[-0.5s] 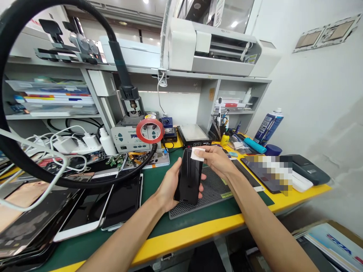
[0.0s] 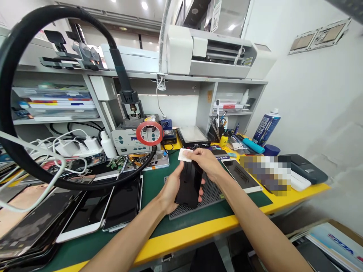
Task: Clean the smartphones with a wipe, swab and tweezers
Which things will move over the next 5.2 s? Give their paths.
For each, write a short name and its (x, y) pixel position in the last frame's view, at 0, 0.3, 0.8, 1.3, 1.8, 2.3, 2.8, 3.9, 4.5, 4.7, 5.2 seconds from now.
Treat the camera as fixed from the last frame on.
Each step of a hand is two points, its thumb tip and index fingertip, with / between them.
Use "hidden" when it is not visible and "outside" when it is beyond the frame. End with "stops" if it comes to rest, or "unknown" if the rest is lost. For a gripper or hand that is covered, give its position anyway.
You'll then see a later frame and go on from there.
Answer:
black smartphone: (189, 182) (188, 177) (188, 177) (189, 180) (182, 172) (187, 177) (182, 172) (184, 175) (182, 174) (184, 176) (181, 173)
white cleaning wipe: (185, 155) (195, 157) (196, 158) (184, 152) (175, 176) (186, 150) (178, 178) (185, 166) (185, 165) (188, 154) (185, 168)
left hand: (183, 161)/(204, 177) (181, 161)/(203, 174) (181, 160)/(203, 179) (180, 159)/(204, 177) (170, 154)/(190, 165) (176, 157)/(200, 173) (170, 155)/(193, 164) (172, 155)/(196, 166) (172, 156)/(194, 166) (176, 157)/(198, 168) (170, 156)/(193, 163)
right hand: (185, 152)/(193, 158) (192, 155)/(190, 156) (193, 155)/(191, 155) (183, 150)/(189, 156) (173, 177)/(180, 155) (188, 147)/(191, 163) (176, 179)/(178, 174) (183, 166)/(185, 165) (183, 164)/(184, 159) (189, 151)/(189, 160) (182, 168)/(181, 160)

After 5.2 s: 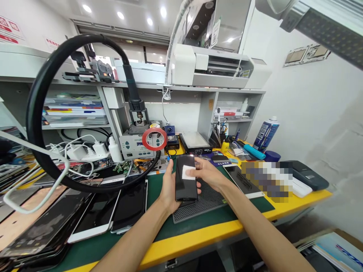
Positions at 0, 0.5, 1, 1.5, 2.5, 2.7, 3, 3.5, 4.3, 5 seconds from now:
black smartphone: (185, 178) (185, 177) (188, 179) (184, 176) (179, 173) (179, 173) (177, 174) (178, 174) stops
white cleaning wipe: (189, 172) (190, 169) (192, 157) (188, 175) (204, 188) (189, 184) (192, 186) (188, 188) (176, 193) (188, 197)
left hand: (175, 161)/(196, 168) (176, 161)/(196, 168) (180, 161)/(201, 176) (177, 162)/(192, 166) (168, 160)/(188, 165) (170, 160)/(187, 163) (168, 161)/(186, 163) (169, 160)/(187, 165) (168, 158)/(192, 166) (171, 160)/(192, 167)
right hand: (186, 173)/(185, 165) (189, 168)/(190, 166) (195, 152)/(192, 166) (186, 176)/(195, 183) (200, 188)/(198, 180) (190, 181)/(190, 177) (187, 180)/(191, 168) (184, 185)/(188, 180) (175, 191)/(181, 182) (184, 195)/(183, 188)

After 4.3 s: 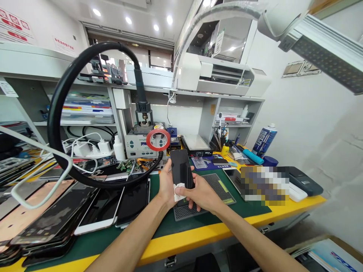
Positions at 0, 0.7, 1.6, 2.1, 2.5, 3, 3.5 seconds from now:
white cleaning wipe: (179, 192) (190, 196) (188, 194) (190, 194) (186, 194) (191, 193) (186, 192)
right hand: (178, 189)/(183, 182) (187, 193)/(185, 187) (185, 193)/(184, 189) (188, 193)/(185, 188) (183, 192)/(181, 188) (189, 194)/(184, 187) (184, 191)/(184, 191)

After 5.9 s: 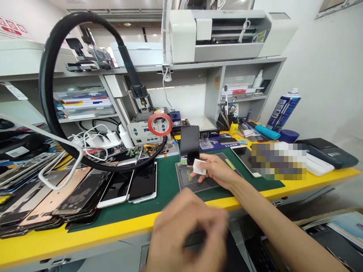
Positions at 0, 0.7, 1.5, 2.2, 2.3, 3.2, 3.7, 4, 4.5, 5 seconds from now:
black smartphone: (190, 145) (190, 143) (190, 143) (184, 150) (183, 151) (182, 148) (188, 156) (186, 155) stops
white cleaning wipe: (199, 167) (200, 166) (200, 167) (195, 171) (194, 172) (180, 167) (178, 138) (177, 134) (186, 132) (189, 139)
left hand: (202, 205)/(207, 205) (188, 177)/(189, 165) (186, 171)/(187, 162) (172, 131)/(195, 135) (169, 130)/(193, 135) (173, 134)/(191, 136) (181, 137)/(193, 138) (180, 136)/(190, 135) (174, 133)/(192, 140) (173, 133)/(190, 137)
right hand: (195, 164)/(193, 162) (195, 163)/(191, 159) (195, 163)/(191, 159) (190, 168)/(189, 168) (189, 169)/(188, 168) (178, 165)/(188, 149) (178, 135)/(188, 142) (178, 132)/(188, 142) (186, 128)/(190, 143) (187, 136)/(188, 140)

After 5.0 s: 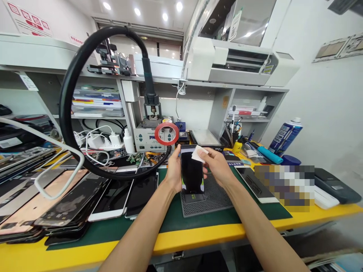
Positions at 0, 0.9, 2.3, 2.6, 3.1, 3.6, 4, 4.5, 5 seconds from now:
white cleaning wipe: (199, 154) (184, 159) (192, 164) (202, 168) (185, 170) (205, 176) (193, 178) (188, 179) (205, 178)
left hand: (183, 146)/(200, 152) (181, 147)/(191, 147) (182, 147)/(195, 148) stops
right hand: (199, 151)/(197, 155) (184, 159)/(191, 154) (190, 161)/(192, 163) (200, 164)/(194, 163) (184, 170)/(191, 157) (200, 175)/(197, 167) (189, 177)/(190, 161) (186, 178)/(191, 161) (201, 177)/(197, 164)

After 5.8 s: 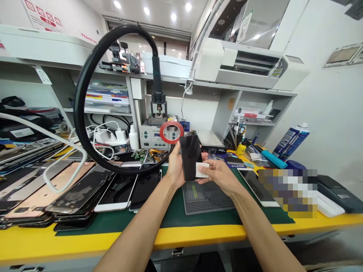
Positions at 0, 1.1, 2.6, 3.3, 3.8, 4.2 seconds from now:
white cleaning wipe: (202, 170) (192, 174) (185, 172) (187, 179) (201, 180) (201, 171)
right hand: (197, 167)/(195, 170) (188, 171)/(194, 180) (183, 172)/(190, 176) (186, 176)/(188, 173) (198, 178)/(192, 182) (200, 168)/(207, 171)

